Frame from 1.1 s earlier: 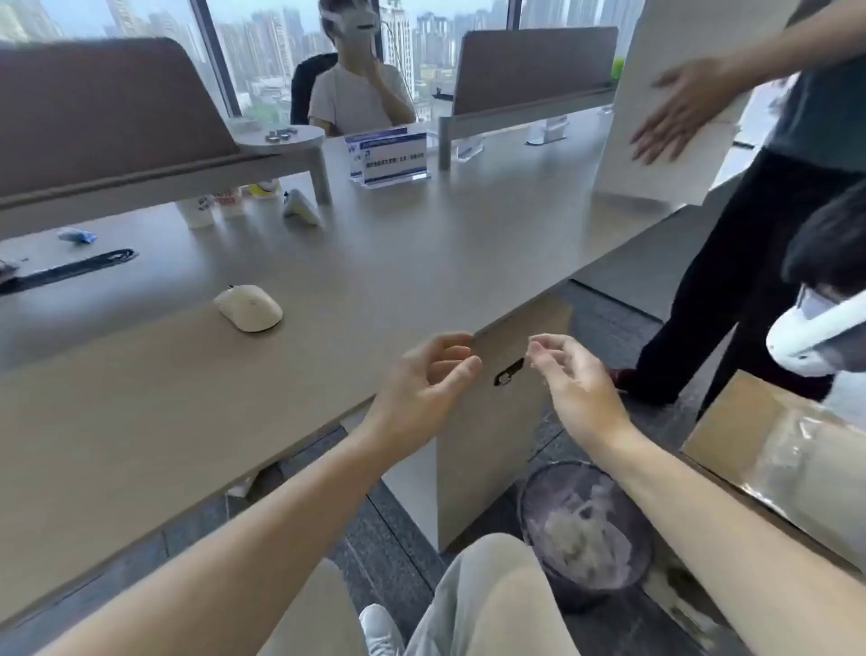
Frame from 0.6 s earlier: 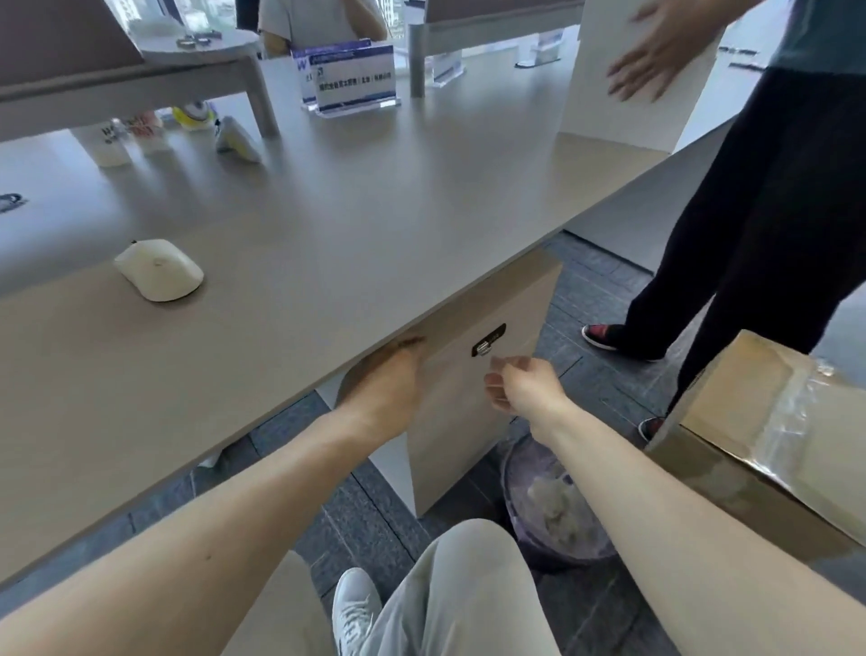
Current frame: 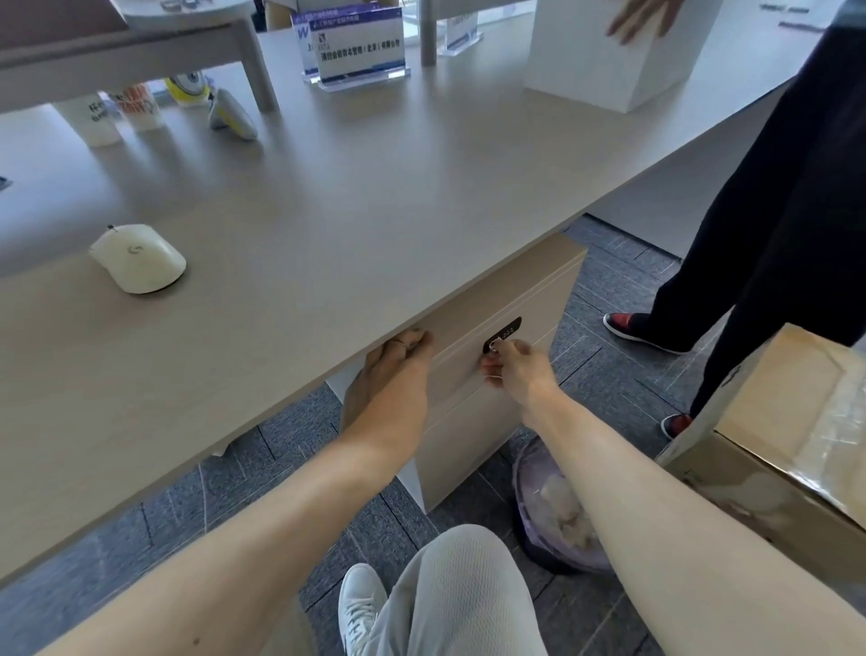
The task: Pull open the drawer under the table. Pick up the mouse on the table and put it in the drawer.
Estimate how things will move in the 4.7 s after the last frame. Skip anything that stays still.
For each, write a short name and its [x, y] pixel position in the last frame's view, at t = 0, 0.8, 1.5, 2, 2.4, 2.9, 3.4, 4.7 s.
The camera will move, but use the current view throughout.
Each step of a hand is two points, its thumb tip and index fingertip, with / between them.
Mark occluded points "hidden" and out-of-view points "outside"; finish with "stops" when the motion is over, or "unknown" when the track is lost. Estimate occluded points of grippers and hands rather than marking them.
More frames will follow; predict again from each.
light wood drawer: [498, 341] [521, 362] [561, 419] [582, 431] [574, 430] [579, 437] stops
white computer mouse: [138, 258] [138, 258] [138, 258] [138, 258] [138, 258] [138, 258] [138, 258] [98, 262]
left hand: [395, 383]/[430, 324] [413, 392]/[430, 333] [412, 413]/[430, 344] [415, 411]/[428, 342] [429, 411]/[430, 359] [224, 313]/[236, 264] outside outside
right hand: [499, 346]/[490, 355] [530, 373]/[519, 380] [657, 470]/[629, 481] [679, 490]/[650, 496] [687, 486]/[661, 504] [614, 330]/[601, 323] [70, 294]/[117, 235] [94, 286]/[71, 227]

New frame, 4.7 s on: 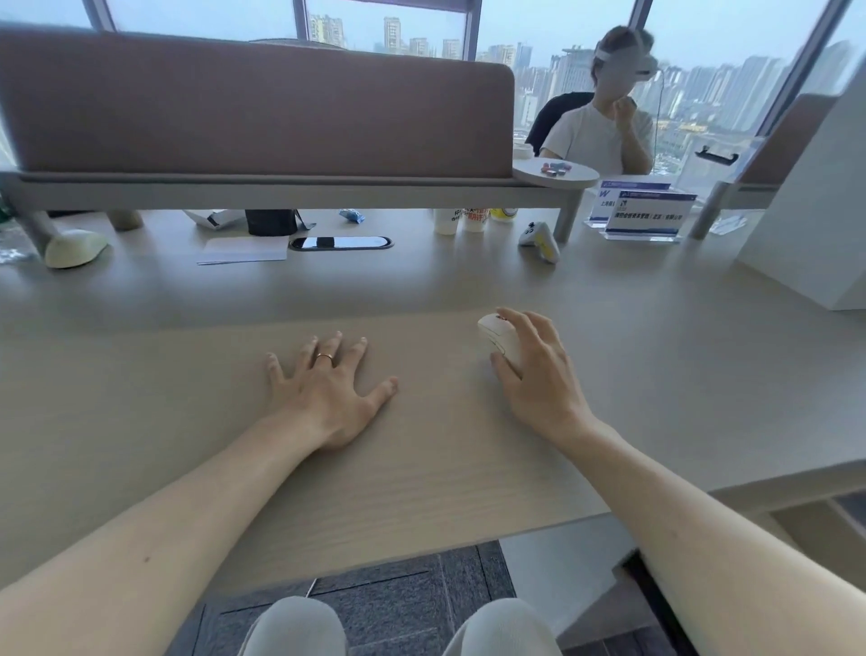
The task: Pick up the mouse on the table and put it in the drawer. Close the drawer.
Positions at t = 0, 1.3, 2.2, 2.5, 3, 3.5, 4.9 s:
light wood drawer: [798, 555] [798, 555] [798, 555] [798, 555] outside outside [826, 554]
white computer mouse: [503, 341] outside [830, 615] outside outside outside hidden
left hand: [394, 377]/[360, 335] [717, 546]/[722, 524] [703, 560]/[710, 509] [719, 567]/[714, 510] [775, 596]/[737, 511] [756, 558]/[727, 529] [705, 539]/[707, 532]
right hand: [499, 357]/[500, 314] outside [831, 650]/[844, 612] outside outside outside [749, 535]/[794, 513]

